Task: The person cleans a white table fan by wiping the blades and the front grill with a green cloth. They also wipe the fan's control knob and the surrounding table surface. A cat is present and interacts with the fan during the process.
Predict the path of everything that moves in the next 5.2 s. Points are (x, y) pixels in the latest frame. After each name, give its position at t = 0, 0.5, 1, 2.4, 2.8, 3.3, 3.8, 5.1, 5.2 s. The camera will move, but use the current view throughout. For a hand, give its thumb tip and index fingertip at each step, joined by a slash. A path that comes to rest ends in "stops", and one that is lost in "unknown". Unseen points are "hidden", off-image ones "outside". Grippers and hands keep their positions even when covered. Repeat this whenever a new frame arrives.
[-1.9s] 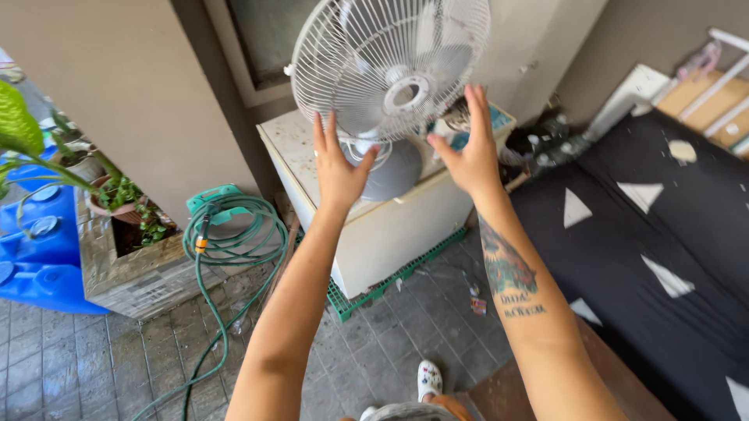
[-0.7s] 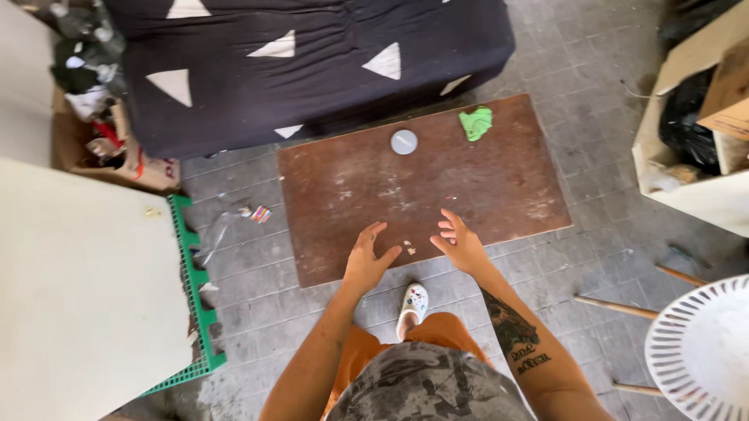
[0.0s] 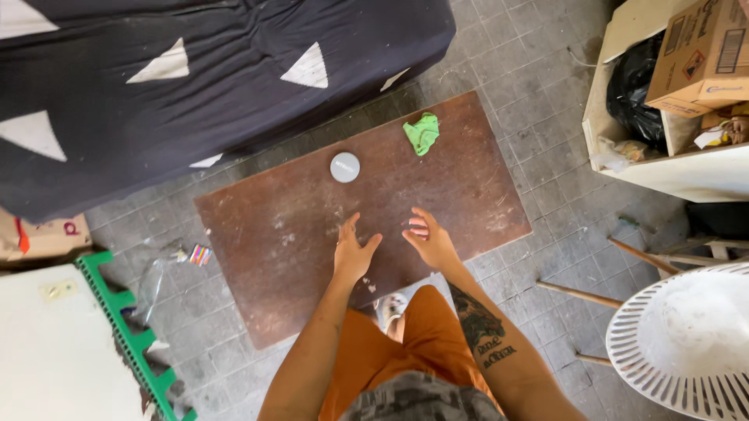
round grey fan cap: (344, 167) (344, 167) (355, 162) (255, 255) (174, 387) outside outside outside outside
green cloth: (421, 132) (421, 132) (436, 121) (282, 225) (218, 374) outside outside outside outside
left hand: (379, 237)/(355, 214) (380, 184)/(367, 156) (358, 167)/(348, 150) (251, 271)/(250, 266) (194, 414)/(154, 418) outside outside outside outside
right hand: (406, 234)/(415, 211) (401, 174)/(406, 158) (432, 142)/(433, 132) (283, 208)/(277, 216) (178, 361)/(191, 355) outside outside outside outside

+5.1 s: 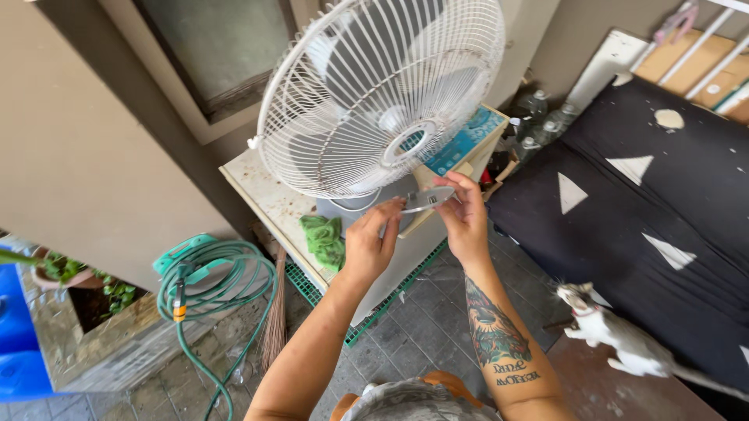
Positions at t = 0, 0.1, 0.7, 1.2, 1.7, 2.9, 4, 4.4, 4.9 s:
round grey fan cap: (426, 200) (440, 198) (455, 191) (440, 231) (330, 254) (400, 280) outside outside outside
green cloth: (323, 241) (323, 241) (323, 241) (323, 241) (323, 241) (436, 322) outside outside outside
left hand: (397, 214)/(399, 210) (411, 215)/(414, 208) (429, 222)/(434, 210) (411, 253)/(400, 233) (314, 268)/(314, 264) (384, 283)/(388, 263) outside outside outside
right hand: (438, 201)/(446, 177) (443, 207)/(465, 174) (435, 222)/(480, 160) (471, 239)/(428, 197) (370, 245)/(360, 246) (453, 272)/(454, 274) outside outside outside

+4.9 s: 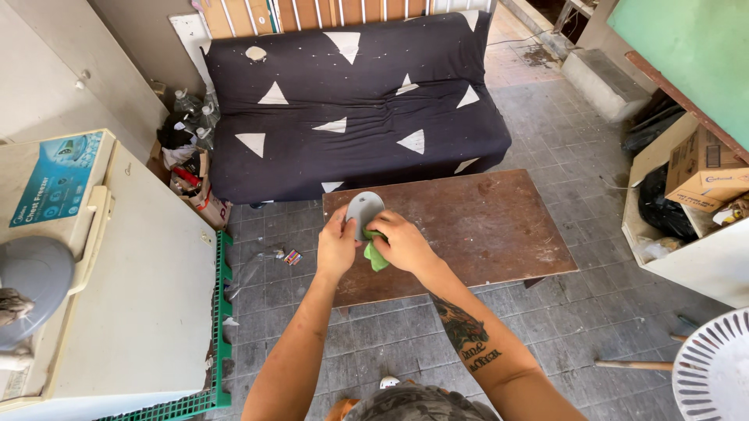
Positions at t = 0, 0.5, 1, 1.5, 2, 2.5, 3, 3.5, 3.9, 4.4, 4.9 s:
round grey fan cap: (365, 214) (337, 218) (301, 218) (306, 220) (327, 218) (330, 209) (346, 219) (331, 215) (307, 224) (282, 246) (271, 297)
green cloth: (376, 249) (347, 262) (311, 268) (310, 265) (318, 274) (355, 227) (366, 219) (364, 218) (332, 245) (315, 265) (306, 329)
left hand: (353, 220)/(354, 205) (325, 223)/(327, 208) (288, 224)/(291, 214) (295, 232)/(293, 215) (316, 232)/(316, 213) (317, 215)/(311, 194) (341, 219)/(338, 199) (320, 220)/(313, 207) (300, 231)/(290, 219) (275, 256)/(262, 246) (263, 308)/(260, 297)
right hand: (375, 239)/(370, 230) (348, 241)/(343, 234) (324, 244)/(316, 234) (335, 240)/(326, 229) (337, 241)/(329, 235) (365, 205)/(362, 194) (353, 205)/(354, 195) (350, 203)/(348, 193) (328, 239)/(319, 232) (307, 257)/(302, 250) (297, 310)/(293, 303)

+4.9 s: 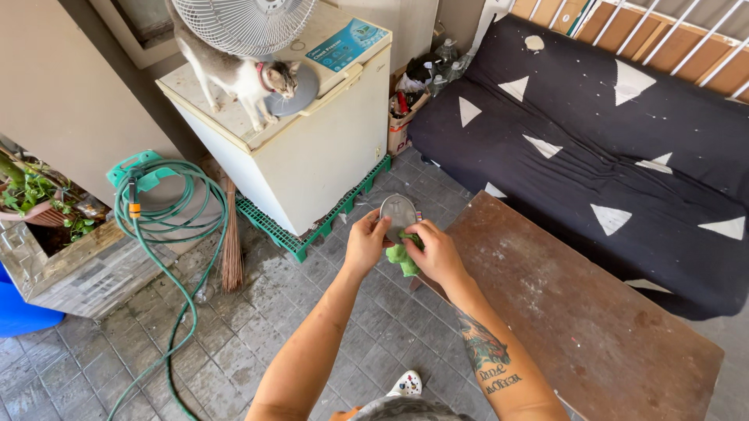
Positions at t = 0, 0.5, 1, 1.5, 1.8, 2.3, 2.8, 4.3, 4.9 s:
round grey fan cap: (398, 216) (403, 271) (447, 304) (524, 323) (551, 320) (567, 332) (582, 329) (626, 354) (553, 353)
green cloth: (403, 254) (398, 321) (441, 366) (540, 381) (561, 388) (578, 398) (580, 391) outside outside
left hand: (388, 217)/(391, 210) (393, 281)/(399, 276) (446, 302)/(455, 301) (512, 332)/(508, 291) (543, 333)/(537, 303) (559, 349)/(551, 312) (573, 350)/(571, 315) (609, 374)/(608, 334) (538, 378)/(532, 337)
right hand: (406, 240)/(408, 233) (404, 305)/(407, 296) (459, 337)/(459, 329) (540, 358)/(546, 350) (570, 366)/(577, 350) (581, 377)/(583, 367) (589, 371)/(589, 360) (635, 404)/(639, 392) (573, 407)/(573, 393)

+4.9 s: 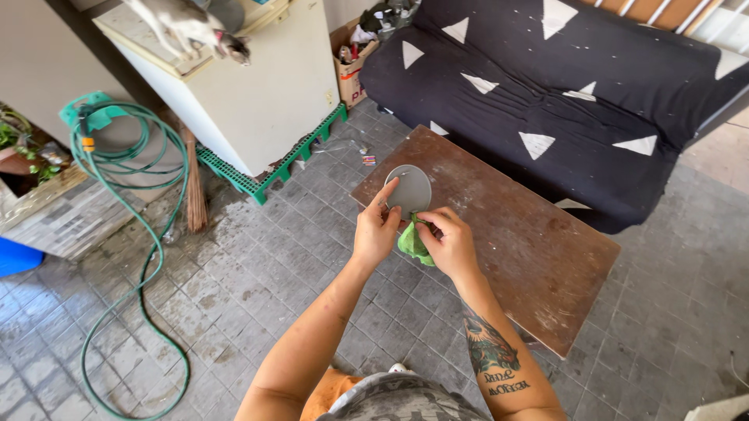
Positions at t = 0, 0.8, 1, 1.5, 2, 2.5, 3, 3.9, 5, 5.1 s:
round grey fan cap: (408, 191) (289, 239) (263, 266) (246, 294) (250, 290) (243, 301) (243, 275) (258, 279) (355, 294) (369, 286)
green cloth: (414, 241) (295, 287) (268, 313) (240, 346) (262, 324) (259, 324) (257, 295) (257, 300) (364, 303) (374, 304)
left hand: (396, 210)/(393, 180) (276, 257)/(277, 225) (249, 286)/(253, 255) (230, 312)/(226, 272) (233, 305)/(229, 263) (235, 320)/(234, 276) (231, 300)/(231, 260) (243, 296)/(246, 258) (344, 301)/(359, 271) (360, 295)/(372, 263)
right hand: (418, 225)/(417, 215) (305, 263)/(307, 253) (268, 301)/(273, 285) (245, 327)/(244, 315) (280, 293)/(290, 284) (265, 291)/(267, 283) (237, 311)/(234, 287) (247, 314)/(258, 283) (362, 299)/(367, 284) (378, 288)/(380, 273)

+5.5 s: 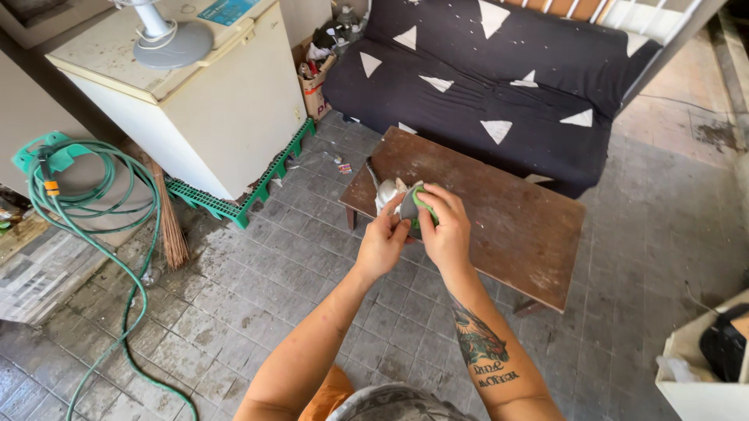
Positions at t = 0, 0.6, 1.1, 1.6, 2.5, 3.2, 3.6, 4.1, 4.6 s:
round grey fan cap: (411, 208) (289, 126) (220, 97) (160, 20) outside outside outside outside outside
green cloth: (423, 206) (313, 126) (208, 81) (172, 56) outside outside outside outside outside
left hand: (408, 221)/(405, 193) (275, 136)/(274, 125) (199, 95)/(208, 94) (143, 31)/(148, 30) outside outside outside outside outside
right hand: (422, 206)/(422, 193) (317, 107)/(315, 103) (213, 62)/(206, 60) (184, 11)/(181, 11) outside outside outside outside outside

